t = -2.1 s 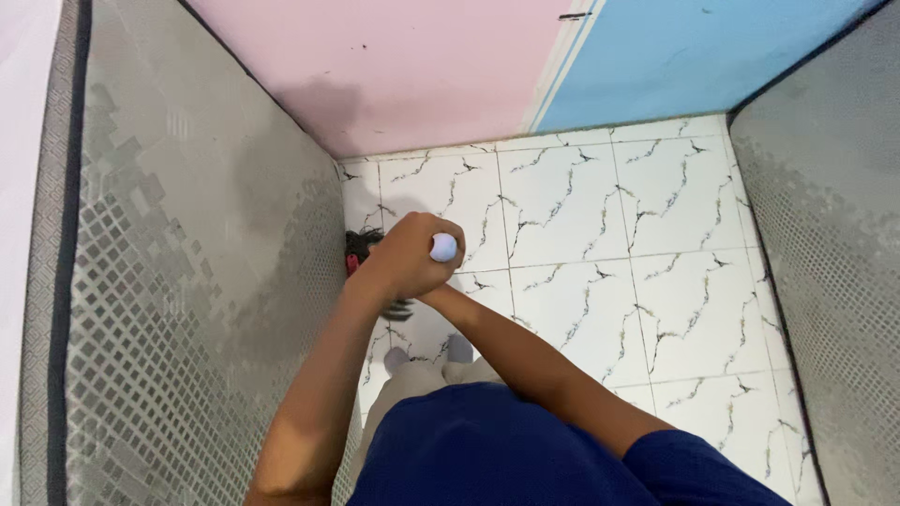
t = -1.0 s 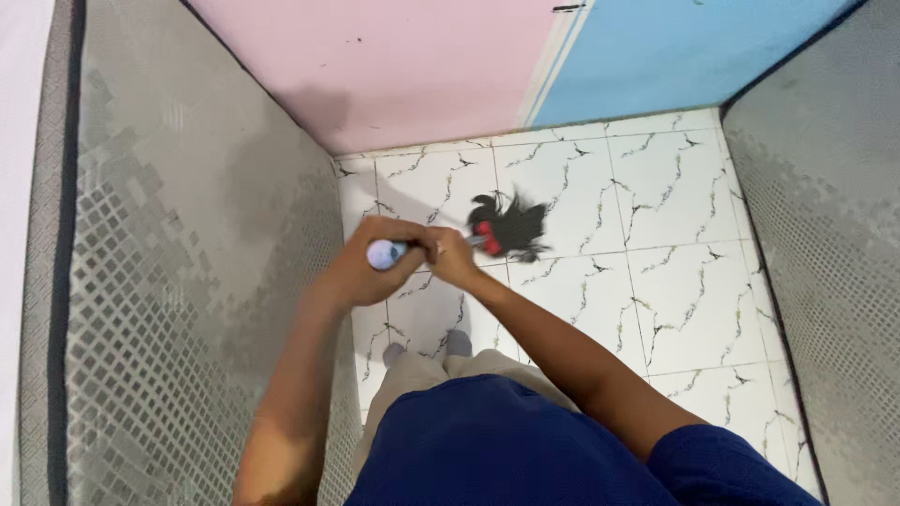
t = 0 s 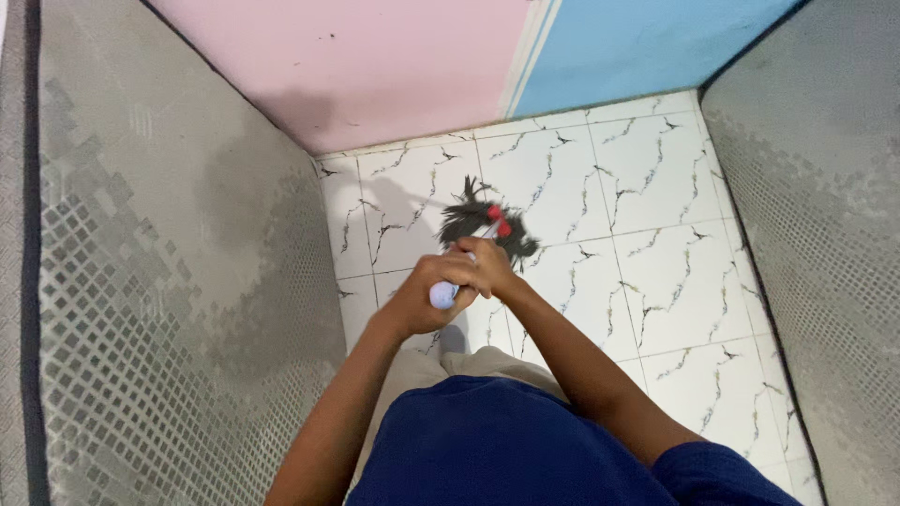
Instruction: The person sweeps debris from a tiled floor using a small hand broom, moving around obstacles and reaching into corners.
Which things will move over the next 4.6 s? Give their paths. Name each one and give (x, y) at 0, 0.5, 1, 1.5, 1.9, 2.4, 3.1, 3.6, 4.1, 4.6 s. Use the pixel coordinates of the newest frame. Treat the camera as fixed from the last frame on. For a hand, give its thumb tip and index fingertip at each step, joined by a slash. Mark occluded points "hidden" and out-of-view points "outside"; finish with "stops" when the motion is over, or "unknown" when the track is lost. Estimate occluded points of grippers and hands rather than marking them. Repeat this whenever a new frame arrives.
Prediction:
string mop with pale blue handle and red clamp: (481, 236) (475, 242) (366, 264) (481, 258) (516, 280) (375, 365) (472, 351) (452, 358) (356, 387) (482, 367)
left hand: (471, 293)/(484, 295) (427, 272)/(436, 268) (451, 271)/(452, 273) (478, 318)/(489, 320) (467, 342)/(477, 344) (371, 408)/(372, 406) (456, 450)/(466, 453) (399, 429)/(409, 425) (438, 451)/(444, 447) (473, 454)/(484, 457)
right hand: (453, 266)/(457, 255) (422, 255)/(429, 254) (372, 277)/(361, 257) (452, 280)/(452, 276) (471, 288)/(483, 297) (337, 339)/(325, 331) (449, 352)/(456, 348) (406, 347)/(415, 343) (375, 370)/(368, 351) (455, 355)/(458, 357)

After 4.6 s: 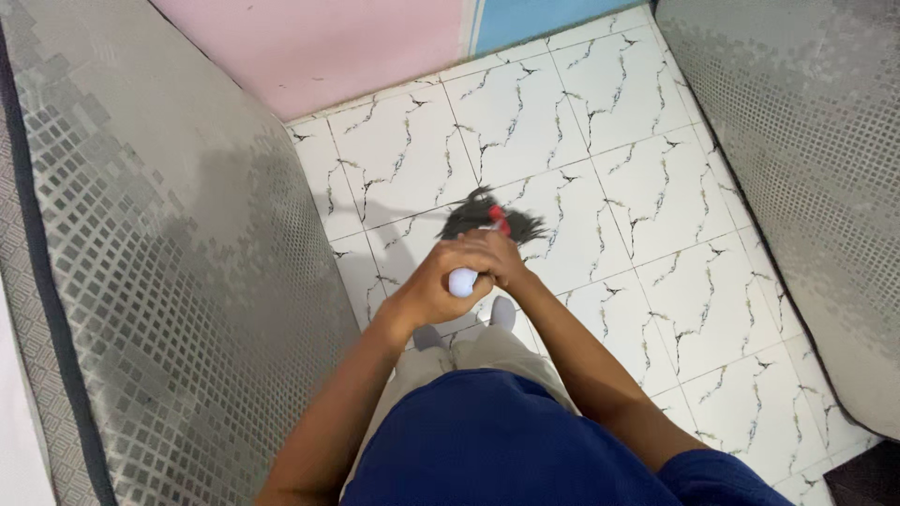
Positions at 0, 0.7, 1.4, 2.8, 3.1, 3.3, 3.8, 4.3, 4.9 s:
string mop with pale blue handle and red clamp: (487, 231) (442, 248) (457, 263) (442, 316) (546, 301) (574, 289) (490, 348) (435, 370) (573, 314)
left hand: (493, 280)/(503, 278) (427, 255)/(436, 257) (485, 274)/(497, 276) (554, 347)/(568, 345) (607, 380)/(636, 377) (579, 376)/(597, 371) (497, 414)/(497, 411) (553, 421)/(548, 416) (562, 397)/(570, 397)
right hand: (458, 245)/(462, 249) (392, 260)/(395, 234) (418, 259)/(416, 249) (458, 311)/(445, 305) (508, 310)/(507, 305) (529, 305)/(542, 310) (434, 353)/(424, 343) (430, 343)/(416, 344) (519, 328)/(533, 324)

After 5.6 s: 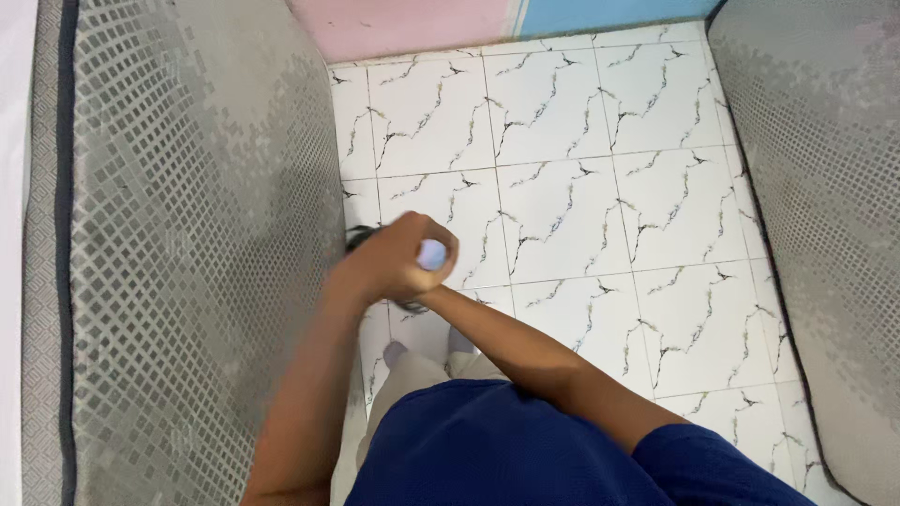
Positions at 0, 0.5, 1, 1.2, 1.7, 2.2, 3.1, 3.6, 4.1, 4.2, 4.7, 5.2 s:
string mop with pale blue handle and red clamp: (408, 259) (460, 248) (514, 242) (463, 259) (395, 265) (495, 230) (374, 252) (518, 268) (487, 307) (451, 324) (366, 355) (483, 361)
left hand: (447, 267)/(442, 274) (462, 298)/(469, 296) (455, 284)/(462, 287) (414, 266)/(422, 264) (463, 279)/(461, 281) (471, 280)/(483, 282) (452, 286)/(451, 286) (486, 307)/(499, 307) (420, 346)/(432, 348) (394, 366)/(406, 364) (405, 428)/(422, 432) (448, 452)/(458, 453)
right hand: (379, 258)/(365, 246) (427, 268)/(434, 259) (458, 260)/(466, 257) (413, 259)/(411, 255) (391, 263)/(376, 250) (462, 254)/(469, 248) (385, 269)/(371, 258) (473, 282)/(475, 272) (431, 308)/(441, 303) (402, 306)/(403, 309) (361, 347)/(352, 332) (447, 358)/(460, 359)

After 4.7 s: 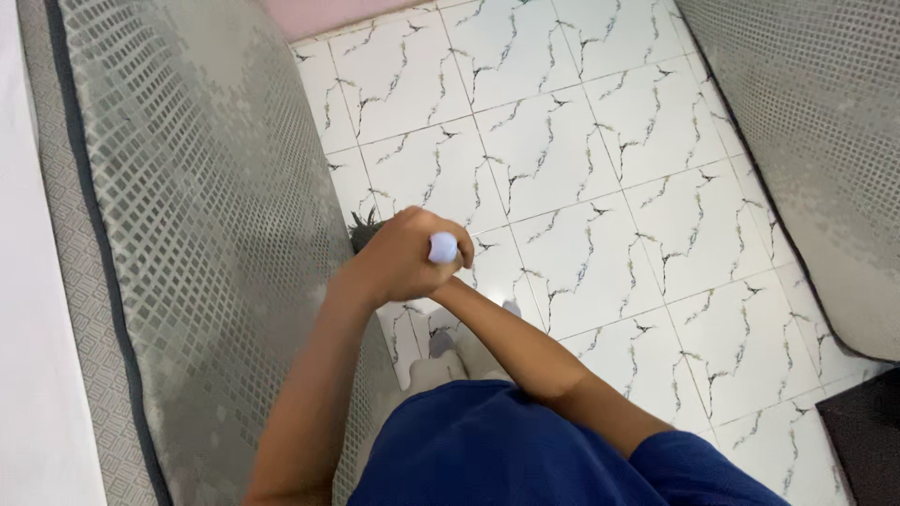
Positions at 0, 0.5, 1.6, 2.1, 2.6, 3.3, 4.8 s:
string mop with pale blue handle and red clamp: (394, 242) (504, 239) (393, 231) (492, 222) (407, 227) (482, 234) (507, 248)
left hand: (449, 263)/(465, 267) (490, 301)/(500, 299) (430, 274)/(437, 271) (467, 297)/(478, 295) (410, 291)/(409, 280) (455, 283)/(465, 284) (492, 297)/(504, 294)
right hand: (384, 259)/(372, 249) (468, 262)/(480, 263) (383, 247)/(386, 250) (455, 247)/(469, 253) (374, 248)/(389, 253) (447, 262)/(453, 243) (471, 263)/(475, 256)

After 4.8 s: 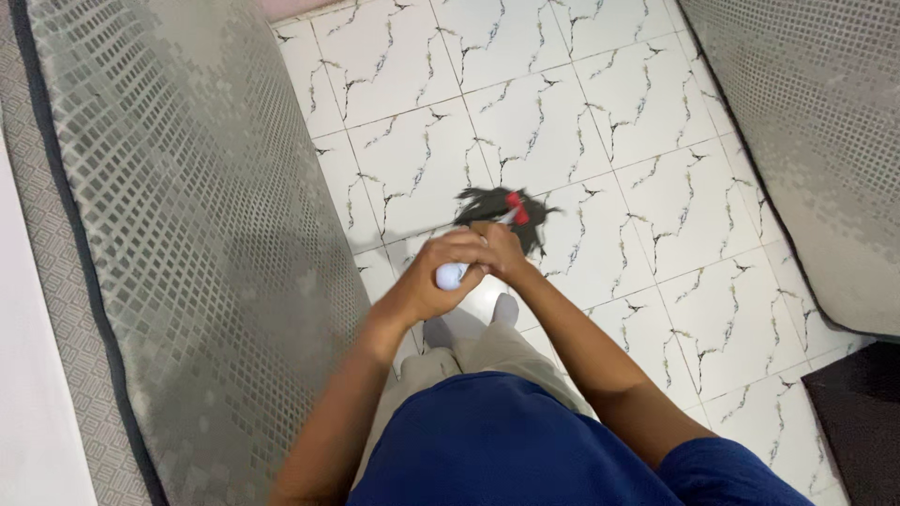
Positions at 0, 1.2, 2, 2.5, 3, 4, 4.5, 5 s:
string mop with pale blue handle and red clamp: (498, 225) (457, 274) (479, 281) (466, 336) (596, 338) (482, 414) (597, 358) (551, 383)
left hand: (483, 273)/(495, 269) (494, 288)/(505, 288) (458, 300)/(463, 299) (579, 366)/(584, 365) (607, 426)/(622, 426) (597, 462)/(600, 453) (596, 441)/(612, 437) (530, 461)/(536, 457)
right hand: (462, 243)/(466, 235) (423, 275)/(414, 262) (428, 279)/(429, 267) (454, 330)/(441, 319) (546, 334)/(559, 341) (465, 403)/(448, 388) (540, 360)/(549, 348) (476, 374)/(471, 365)

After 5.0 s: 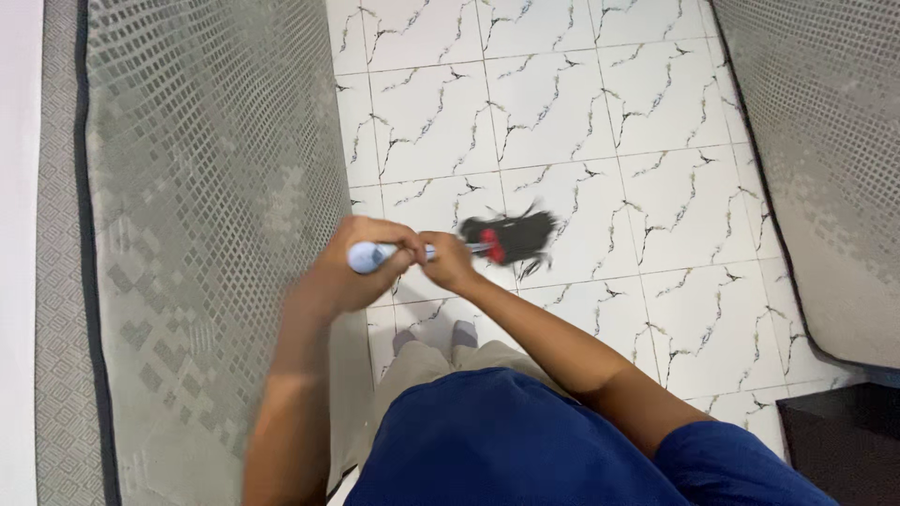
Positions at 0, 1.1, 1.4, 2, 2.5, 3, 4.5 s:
string mop with pale blue handle and red clamp: (470, 247) (537, 247) (485, 254) (424, 271) (547, 273) (437, 336) (459, 403)
left hand: (410, 256)/(418, 258) (488, 283)/(497, 285) (446, 259)/(454, 261) (482, 279)/(486, 281) (501, 319)/(511, 323) (390, 377)/(395, 379) (426, 494)/(436, 488)
right hand: (414, 257)/(411, 249) (487, 255)/(498, 262) (435, 260)/(435, 253) (405, 281)/(401, 266) (503, 280)/(514, 287) (390, 323)/(387, 308) (416, 379)/(421, 372)

